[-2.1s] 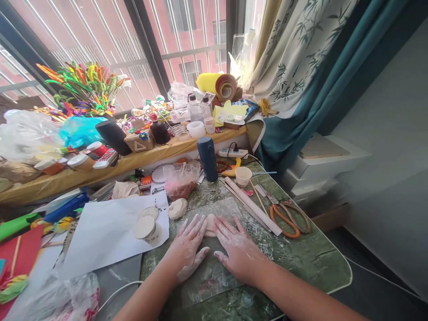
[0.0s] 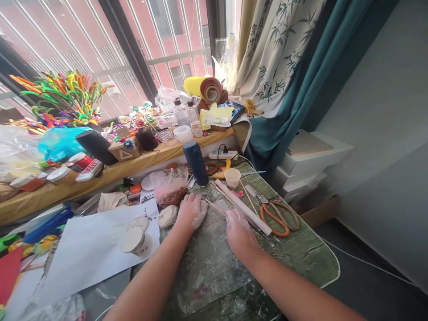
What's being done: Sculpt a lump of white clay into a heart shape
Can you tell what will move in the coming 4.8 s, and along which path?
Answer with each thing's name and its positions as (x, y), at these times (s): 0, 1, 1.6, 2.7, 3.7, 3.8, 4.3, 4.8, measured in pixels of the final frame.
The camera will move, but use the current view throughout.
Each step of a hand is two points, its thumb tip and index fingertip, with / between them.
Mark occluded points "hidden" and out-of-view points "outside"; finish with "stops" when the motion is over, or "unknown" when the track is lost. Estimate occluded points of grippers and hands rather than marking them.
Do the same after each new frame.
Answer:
flattened white clay piece: hidden (188, 222) (195, 240) (189, 238) (188, 244) stops
thin wooden sculpting tool: (215, 206) (219, 204) (218, 208) (217, 214) (196, 237) (196, 237) (203, 245) (201, 244)
left hand: (207, 205)/(204, 201) (179, 209)/(189, 207) (186, 228)/(197, 220) (181, 226)/(190, 217) (176, 228)/(194, 219) stops
right hand: (232, 220)/(222, 213) (231, 219)/(224, 211) (230, 220)/(223, 215) (226, 224)/(221, 217) (201, 252)/(191, 233) (201, 252)/(190, 233) (205, 252)/(195, 231) (204, 255)/(192, 235)

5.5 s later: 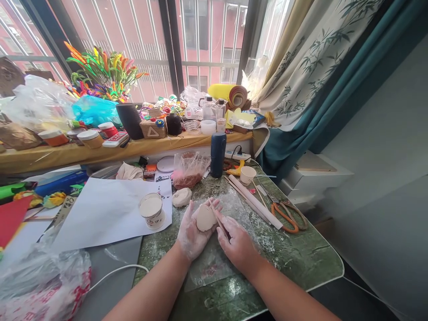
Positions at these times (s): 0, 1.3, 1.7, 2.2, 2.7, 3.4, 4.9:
thin wooden sculpting tool: (218, 218) (215, 225) (215, 227) (216, 221) (216, 223) (214, 227) (239, 205)
left hand: (194, 201)/(212, 198) (196, 202)/(215, 198) (196, 202)/(217, 199) (193, 201)/(212, 198) (193, 201)/(211, 197) (194, 202)/(213, 198) (204, 230)/(207, 206)
right hand: (220, 231)/(212, 209) (218, 239)/(209, 212) (217, 239)/(207, 215) (220, 236)/(211, 211) (220, 238)/(212, 209) (217, 242)/(210, 213) (235, 214)/(235, 200)

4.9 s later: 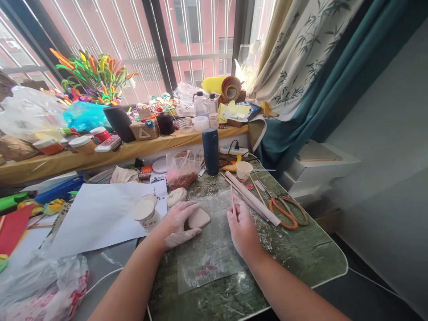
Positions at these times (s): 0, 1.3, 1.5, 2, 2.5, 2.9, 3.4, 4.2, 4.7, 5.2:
thin wooden sculpting tool: (233, 203) (212, 220) (211, 219) (211, 223) (219, 232) (222, 203) (223, 201) (224, 220) (217, 225) (216, 226)
left hand: (199, 231)/(201, 206) (201, 232)/(202, 210) (202, 233)/(203, 210) (202, 232)/(202, 210) (201, 232)/(202, 209) (203, 230)/(201, 205) (203, 238)/(206, 211) (209, 233)/(206, 211) stops
right hand: (229, 213)/(230, 198) (213, 230)/(211, 211) (213, 231)/(209, 212) (210, 243)/(207, 211) (231, 232)/(219, 228) (222, 207)/(219, 198) (219, 200)/(218, 204) (221, 226)/(224, 210) (219, 225)/(217, 230) (220, 236)/(217, 222)

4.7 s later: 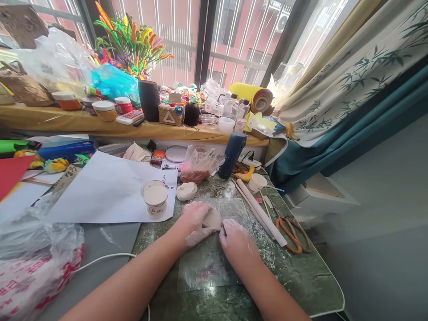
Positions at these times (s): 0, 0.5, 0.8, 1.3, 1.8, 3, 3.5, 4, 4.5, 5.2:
thin wooden sculpting tool: (223, 228) (221, 229) (221, 229) (223, 225) (221, 220) (245, 210) (225, 211) (231, 215) (227, 217) (223, 220)
left hand: (214, 231)/(212, 213) (214, 231)/(212, 212) (215, 230)/(213, 210) (213, 231)/(213, 210) (211, 232)/(212, 210) (210, 239)/(218, 212) (208, 236)/(217, 213) (218, 239)/(218, 209) stops
right hand: (225, 229)/(221, 233) (225, 241)/(221, 225) (223, 238)/(220, 224) (224, 229)/(218, 219) (225, 227)/(218, 215) (254, 210)/(244, 208) (226, 209)/(222, 212) (230, 212)/(224, 216) unknown

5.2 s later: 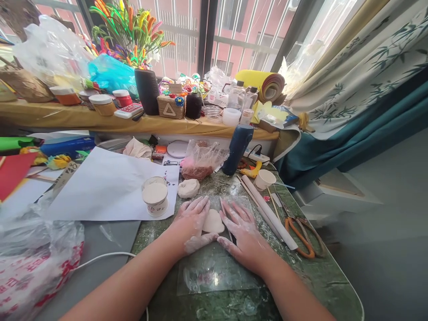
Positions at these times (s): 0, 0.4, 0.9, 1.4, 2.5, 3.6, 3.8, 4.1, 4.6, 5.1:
thin wooden sculpting tool: (226, 219) (224, 215) (221, 218) (218, 215) (220, 217) (220, 214) (219, 215) (218, 214) (218, 213) (218, 217)
left hand: (218, 237)/(214, 203) (216, 238)/(215, 204) (213, 237)/(212, 206) (213, 234)/(208, 207) (214, 234)/(207, 206) (213, 233)/(208, 213) (214, 233)/(208, 220) (215, 231)/(207, 221) (214, 234)/(207, 219) (216, 232)/(212, 215)
right hand: (219, 239)/(217, 213) (225, 232)/(223, 209) (229, 235)/(220, 216) (227, 239)/(215, 219) (228, 225)/(221, 216) (228, 230)/(219, 215) (229, 233)/(217, 215) (230, 237)/(216, 213) (229, 229)/(220, 211) (223, 233)/(216, 214)

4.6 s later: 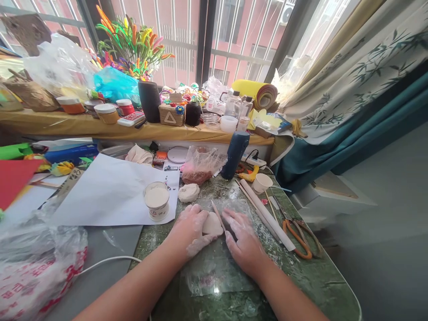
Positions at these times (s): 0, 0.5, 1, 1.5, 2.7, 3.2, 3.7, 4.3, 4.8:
flattened white clay piece: (212, 224) (212, 223) (211, 222) (213, 223) (212, 223) (212, 221) (213, 221) (217, 216) (217, 212)
thin wooden sculpting tool: (218, 216) (218, 219) (217, 216) (221, 216) (219, 216) (223, 215) (221, 216) (223, 213) (226, 210)
left hand: (214, 236)/(208, 222) (216, 234)/(212, 217) (217, 234)/(211, 218) (216, 235)/(211, 218) (215, 235)/(212, 220) (214, 234)/(212, 217) (215, 234)/(212, 216) (217, 227)/(217, 205) (218, 219)/(216, 203)
right hand: (229, 231)/(220, 214) (224, 235)/(216, 216) (222, 233)/(217, 218) (225, 232)/(219, 219) (223, 227)/(217, 215) (231, 225)/(223, 217) (227, 230)/(221, 221) (229, 228)/(225, 215) (237, 222)/(231, 212)

